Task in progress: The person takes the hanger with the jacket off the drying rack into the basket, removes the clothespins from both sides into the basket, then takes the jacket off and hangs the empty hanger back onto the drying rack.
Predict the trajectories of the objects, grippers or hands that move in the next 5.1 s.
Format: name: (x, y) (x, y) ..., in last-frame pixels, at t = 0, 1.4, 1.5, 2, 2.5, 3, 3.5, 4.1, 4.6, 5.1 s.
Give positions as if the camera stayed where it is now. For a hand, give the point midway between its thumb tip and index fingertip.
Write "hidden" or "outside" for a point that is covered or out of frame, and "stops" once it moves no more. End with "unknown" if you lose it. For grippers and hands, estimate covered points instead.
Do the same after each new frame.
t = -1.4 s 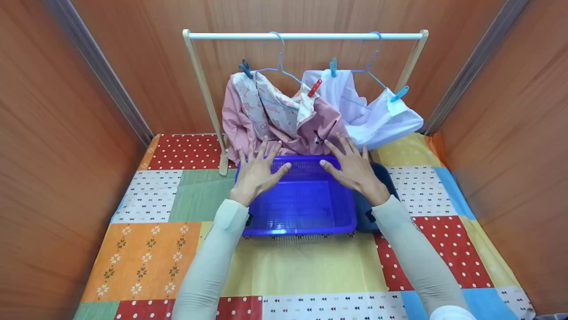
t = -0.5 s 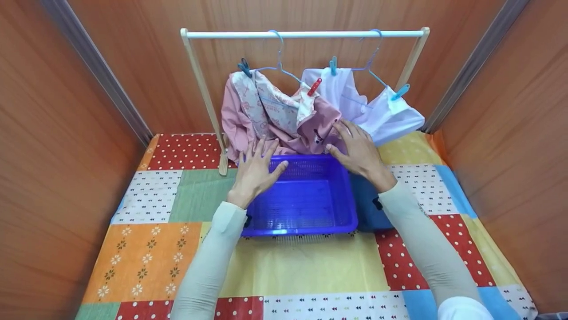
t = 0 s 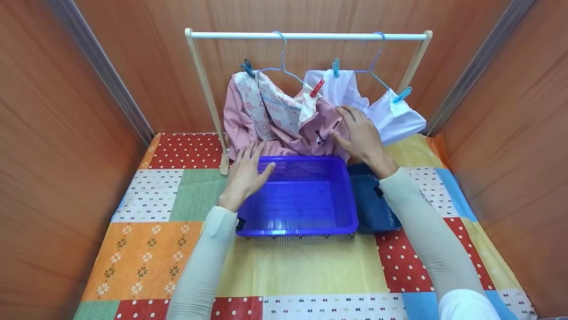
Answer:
blue wire hanger: (284, 71) (284, 71) (284, 71) (284, 71) (284, 71) (284, 71) (284, 71) (286, 62) (286, 56) (291, 62)
red clothespin: (317, 88) (317, 88) (317, 88) (317, 88) (317, 88) (317, 88) (318, 89) (321, 82) (325, 76) (333, 81)
dark teal clothespin: (248, 68) (248, 68) (248, 68) (248, 68) (248, 68) (248, 68) (248, 67) (248, 58) (244, 52) (244, 58)
left hand: (265, 152) (231, 183) (232, 185) (231, 189) (232, 192) stops
right hand: (330, 120) (325, 102) (325, 102) (319, 97) (316, 98) (315, 98) (315, 99) (318, 92) (322, 87) (331, 91)

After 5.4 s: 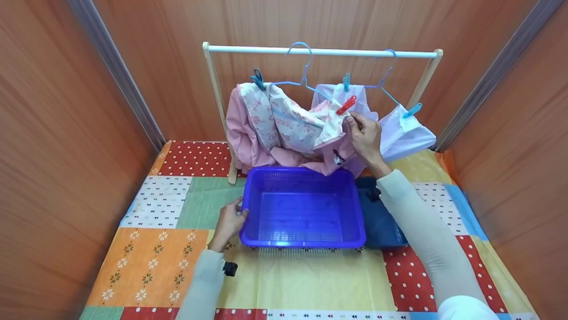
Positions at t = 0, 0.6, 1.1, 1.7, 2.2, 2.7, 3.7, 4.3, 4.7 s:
pink jacket with floral lining: (292, 131) (291, 141) (291, 150) (291, 161) (292, 167) (294, 171) stops
blue wire hanger: (305, 85) (306, 106) (304, 123) (298, 145) (296, 157) (298, 169) (302, 171) stops
red clothespin: (346, 105) (348, 124) (347, 138) (343, 152) (340, 162) (339, 170) (338, 175) stops
dark teal clothespin: (258, 79) (256, 99) (253, 119) (249, 144) (251, 163) (254, 174) (258, 177) stops
left hand: (241, 203) (241, 203) (242, 203) (241, 203) (241, 205) (240, 206) (238, 204) (234, 184) (243, 182)
right hand: (344, 115) (345, 134) (344, 148) (341, 162) (338, 171) (338, 179) (336, 184) stops

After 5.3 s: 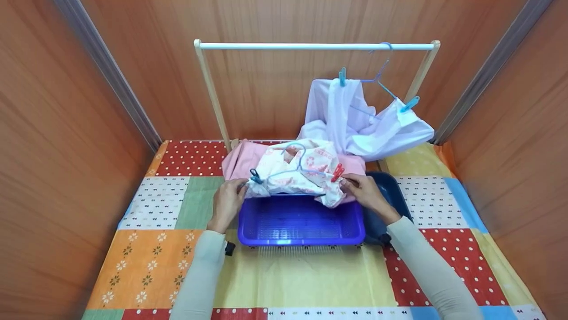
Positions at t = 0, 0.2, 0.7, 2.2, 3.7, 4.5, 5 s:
red clothespin: (337, 172) (337, 172) (337, 172) (337, 176) (362, 161) (382, 167) (388, 177)
right hand: (337, 181) (339, 178) (344, 168) (335, 173) (355, 161) (375, 166) (379, 176)

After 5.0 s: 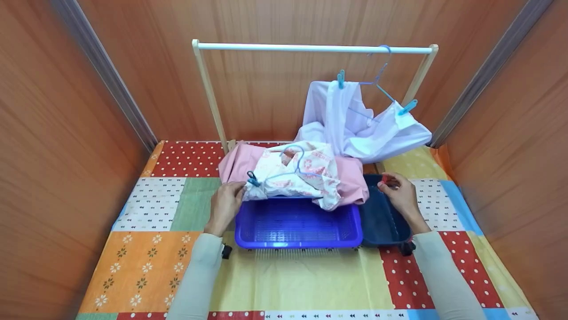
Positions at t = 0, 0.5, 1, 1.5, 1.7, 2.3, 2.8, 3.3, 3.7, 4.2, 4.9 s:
red clothespin: (386, 180) (381, 191) (376, 207) (379, 212) stops
right hand: (377, 179) (374, 190) (373, 197) (376, 188) (375, 184) (366, 179) (357, 179) (339, 180) (322, 181) (299, 182) (267, 181)

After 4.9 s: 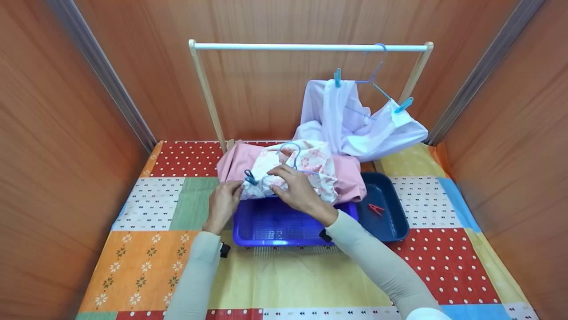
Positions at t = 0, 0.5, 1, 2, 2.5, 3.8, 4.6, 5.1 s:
blue wire hanger: (296, 168) (295, 170) (295, 170) (296, 170) (295, 170) (298, 156) (295, 170) (296, 171)
dark teal clothespin: (250, 178) (250, 178) (250, 177) (250, 177) (247, 176) (268, 167) (320, 161) (346, 161)
right hand: (265, 180) (248, 174) (244, 175) (243, 180) (241, 178) (261, 167) (314, 161) (342, 160)

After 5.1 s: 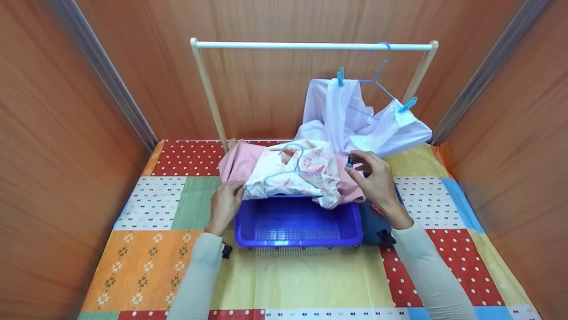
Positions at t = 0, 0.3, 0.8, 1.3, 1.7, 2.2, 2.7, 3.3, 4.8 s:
dark teal clothespin: (350, 161) (362, 164) (375, 170) (378, 179) (380, 184) (376, 196) (376, 196) hidden hidden
right hand: (345, 161) (357, 163) (369, 169) (373, 177) (377, 183) (377, 185) (372, 175) (360, 172) (319, 173)

